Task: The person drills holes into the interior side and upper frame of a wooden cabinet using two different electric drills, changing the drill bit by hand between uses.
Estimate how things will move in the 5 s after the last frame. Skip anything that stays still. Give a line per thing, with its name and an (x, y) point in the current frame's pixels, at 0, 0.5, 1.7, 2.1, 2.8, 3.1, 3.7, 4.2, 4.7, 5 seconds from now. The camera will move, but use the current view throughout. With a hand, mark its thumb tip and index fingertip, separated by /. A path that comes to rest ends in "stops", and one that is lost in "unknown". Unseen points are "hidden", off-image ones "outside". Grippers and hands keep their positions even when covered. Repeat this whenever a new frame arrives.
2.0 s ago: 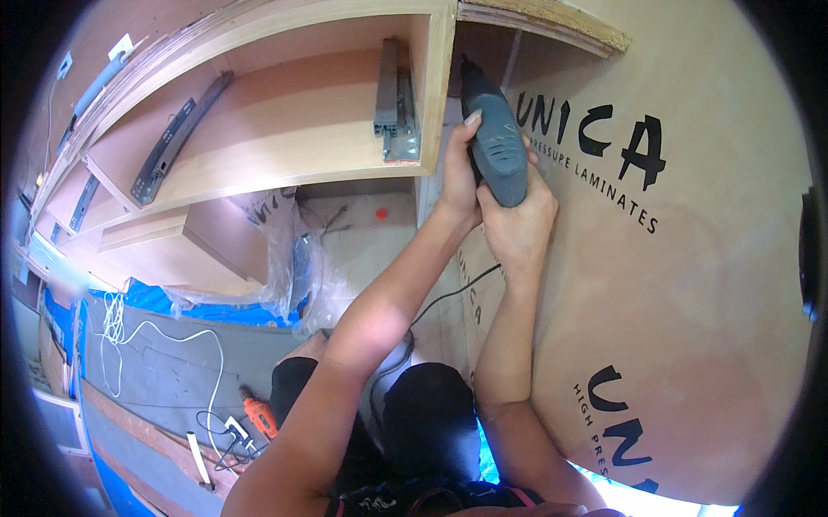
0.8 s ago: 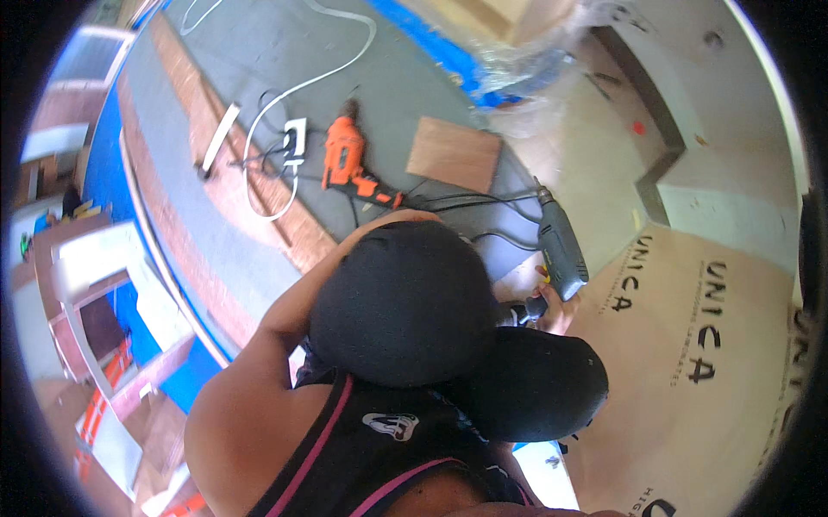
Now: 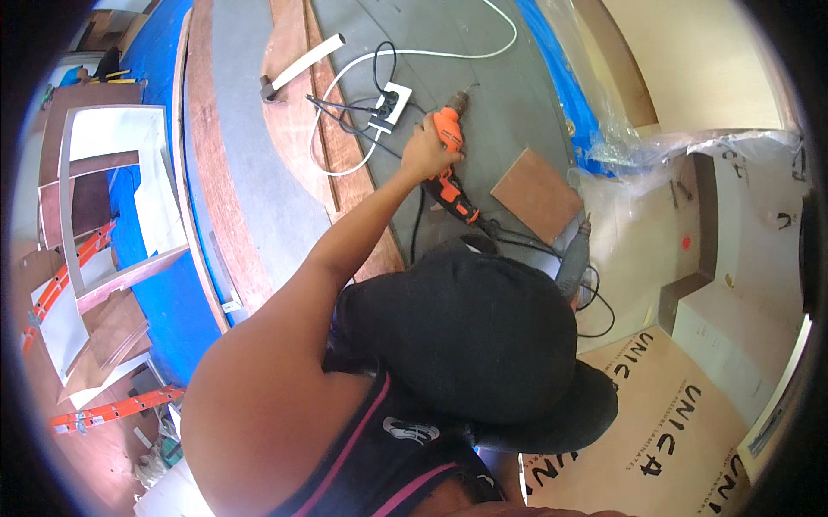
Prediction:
grey electric drill: (573, 262) (565, 268) (568, 346) (557, 316) (571, 331) stops
orange electric drill: (446, 140) (452, 136) (495, 5) (588, 21) (696, 182) (707, 256) (703, 442) (674, 474) (703, 514) hidden
left hand: (465, 161)/(430, 116) (470, 160)/(436, 117) (514, 23)/outside (626, 40)/outside (673, 190)/(681, 75) (669, 263)/(700, 140) (647, 390)/(726, 347) (648, 461)/(694, 438) unknown
right hand: (560, 301)/(576, 293) (558, 308)/(577, 299) (540, 355)/(545, 342) (505, 309)/(513, 294) (545, 313)/(558, 311) (575, 315)/(583, 319) (589, 424)/(606, 420) (622, 407)/(644, 442) (689, 457)/(700, 477) (704, 473)/(707, 482)

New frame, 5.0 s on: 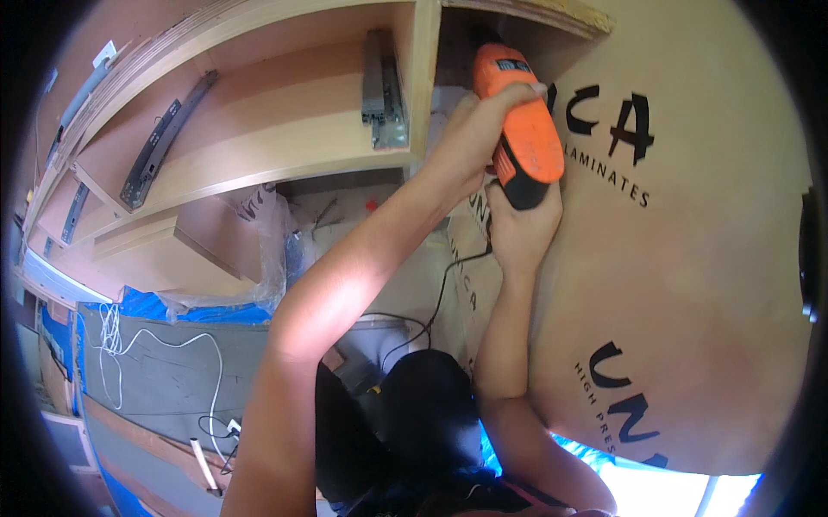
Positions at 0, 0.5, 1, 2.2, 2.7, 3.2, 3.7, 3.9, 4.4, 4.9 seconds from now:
orange electric drill: (520, 123) (535, 108) (537, 86) (543, 89) (538, 87) (540, 86) (546, 86) (553, 82) (574, 87) (570, 86)
left hand: (540, 88)/(538, 102) (553, 73)/(555, 91) (556, 63)/(562, 89) (540, 55)/(554, 75) (533, 52)/(551, 64) (533, 50)/(548, 56) (535, 42)/(556, 49) (546, 45)/(568, 60) (568, 55)/(584, 88) (562, 49)/(574, 83)
right hand: (498, 184)/(523, 158) (512, 170)/(529, 151) (514, 138)/(530, 126) (517, 137)/(534, 122) (509, 138)/(534, 112) (514, 129)/(533, 112) (521, 131)/(539, 118) (530, 136)/(545, 122) (542, 133)/(553, 122) (539, 130)/(549, 120)

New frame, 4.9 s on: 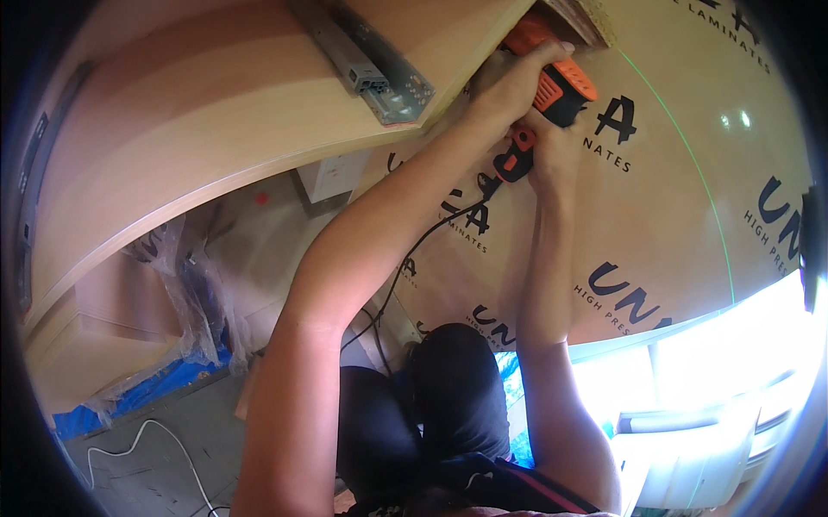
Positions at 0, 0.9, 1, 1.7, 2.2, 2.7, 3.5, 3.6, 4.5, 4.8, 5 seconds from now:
grey electric drill: (345, 386) (345, 386) (345, 386) (345, 386) (345, 386) (345, 386) (345, 386) (345, 386) (338, 401) (328, 412) (330, 419)
orange electric drill: (556, 78) (562, 81) (563, 82) (561, 79) (553, 70) (542, 67) (463, 239) (436, 275) (265, 516) (284, 506) (266, 484)
left hand: (568, 52)/(551, 73) (574, 48)/(564, 67) (578, 51)/(567, 68) (570, 40)/(567, 67) (556, 34)/(559, 57) (535, 26)/(534, 33) (489, 279)/(462, 219) (456, 310)/(429, 246) outside/(246, 494) outside/(269, 482) (262, 488)/(253, 457)
right hand: (521, 110)/(527, 102) (526, 105)/(531, 96) (527, 108)/(532, 100) (527, 104)/(532, 96) (518, 100)/(520, 94) (503, 93)/(514, 86) (436, 300)/(437, 271) (425, 332)/(421, 301) (362, 384)/(348, 363) (347, 376)/(345, 373) (349, 376)/(344, 370)

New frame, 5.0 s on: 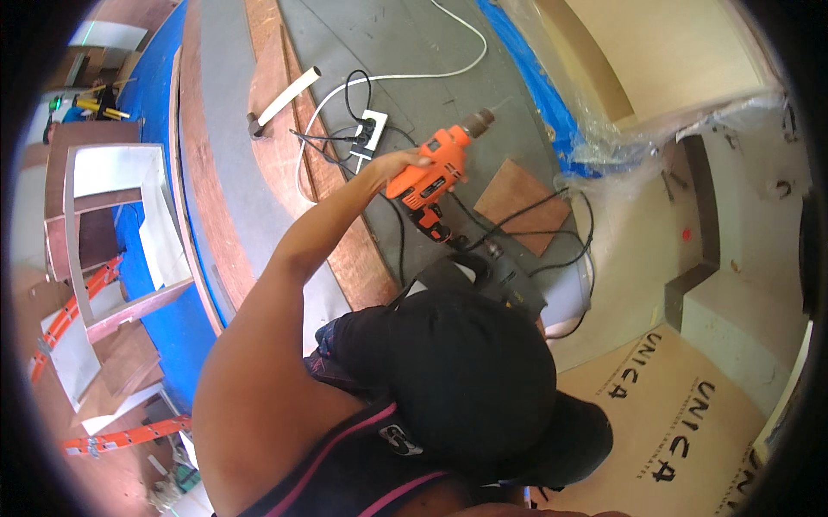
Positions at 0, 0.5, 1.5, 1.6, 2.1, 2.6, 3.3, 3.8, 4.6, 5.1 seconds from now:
grey electric drill: (515, 284) (565, 339) (620, 400) (619, 414) (647, 473) (616, 477) (619, 478) (631, 487) hidden hidden
orange electric drill: (431, 168) (452, 152) (456, 146) stops
small metal screw: hidden hidden hidden hidden hidden (751, 432) (736, 457) hidden hidden hidden
left hand: (430, 161)/(462, 161) (474, 152)/(461, 145) (368, 37)/(358, 39) (370, 43)/(359, 45) (680, 276)/(680, 273) (746, 436)/(739, 439) (737, 456)/(727, 463) unknown
right hand: (535, 305)/(534, 297) (581, 335)/(586, 328) (587, 418)/(599, 412) (585, 432)/(595, 428) (605, 477)/(631, 455) (583, 472)/(608, 479) (592, 476)/(611, 479) (610, 483)/(622, 483) unknown

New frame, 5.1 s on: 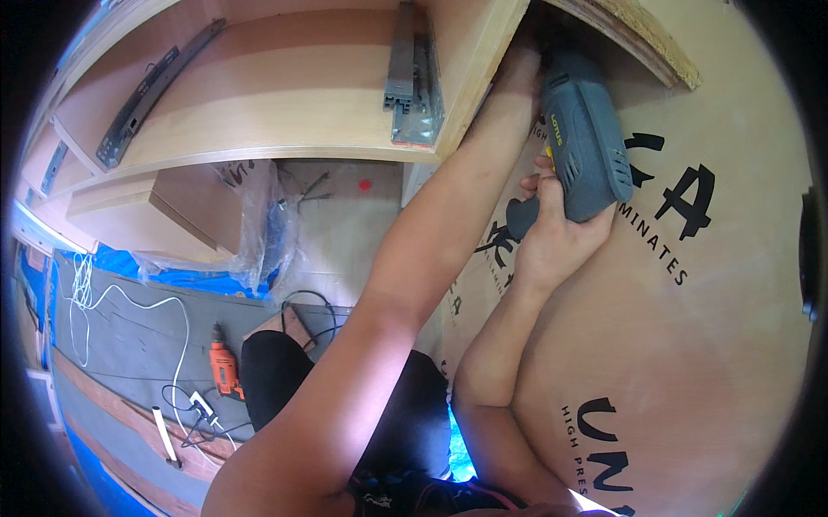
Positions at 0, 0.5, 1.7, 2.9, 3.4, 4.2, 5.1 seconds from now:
grey electric drill: (583, 140) (582, 143) (598, 113) (414, 326) (400, 322) (383, 339) (359, 362)
orange electric drill: (224, 368) (224, 368) (224, 368) (224, 368) (224, 368) (220, 361) (252, 347)
left hand: (527, 21)/(543, 20) (523, 27)/(541, 27) (494, 187)/(504, 199) (186, 387)/(187, 383) (216, 347)/(211, 345) (217, 345)/(209, 343) (270, 362)/(238, 312)
right hand: (548, 176)/(582, 157) (553, 176)/(584, 157) (574, 141)/(596, 122) (444, 334)/(447, 313) (415, 333)/(417, 317) (408, 366)/(411, 354) (363, 352)/(371, 321)

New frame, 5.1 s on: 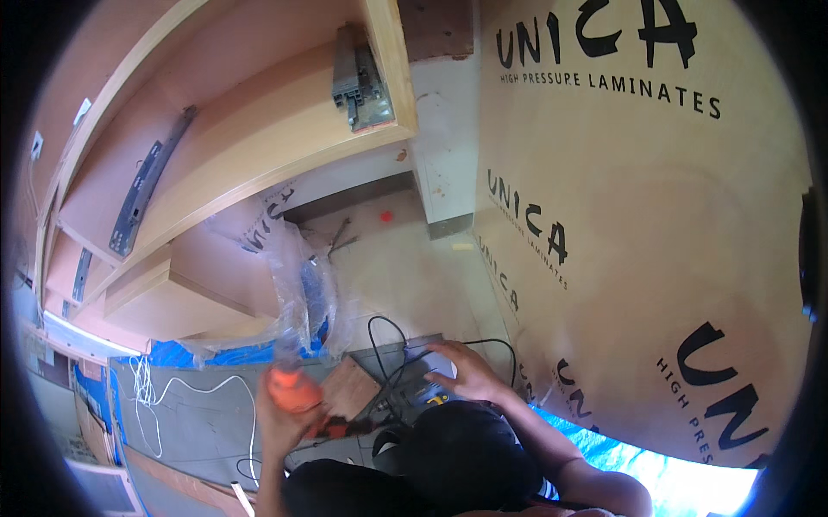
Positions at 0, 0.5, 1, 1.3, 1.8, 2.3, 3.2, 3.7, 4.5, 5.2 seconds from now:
orange electric drill: (295, 392) (493, 257) (536, 125) (504, 73) (486, 45) (485, 46) (468, 17) (462, 12) (510, 93) (469, 23)
left hand: (329, 409)/(287, 367) (525, 268)/(464, 228) (538, 58)/(545, 83) (477, 16)/(498, 38) outside/(491, 15) (439, 2)/(494, 13) (526, 28)/(505, 37) (521, 14)/(510, 24) (586, 123)/(493, 82) (536, 79)/(476, 63)
right hand: (432, 379)/(432, 344) (476, 348)/(515, 292) (496, 237)/(511, 183) (504, 161)/(522, 103) (510, 128)/(534, 56) (496, 125)/(537, 48) (461, 95)/(493, 61) (457, 74)/(493, 37) (480, 122)/(528, 81) (464, 108)/(509, 53)

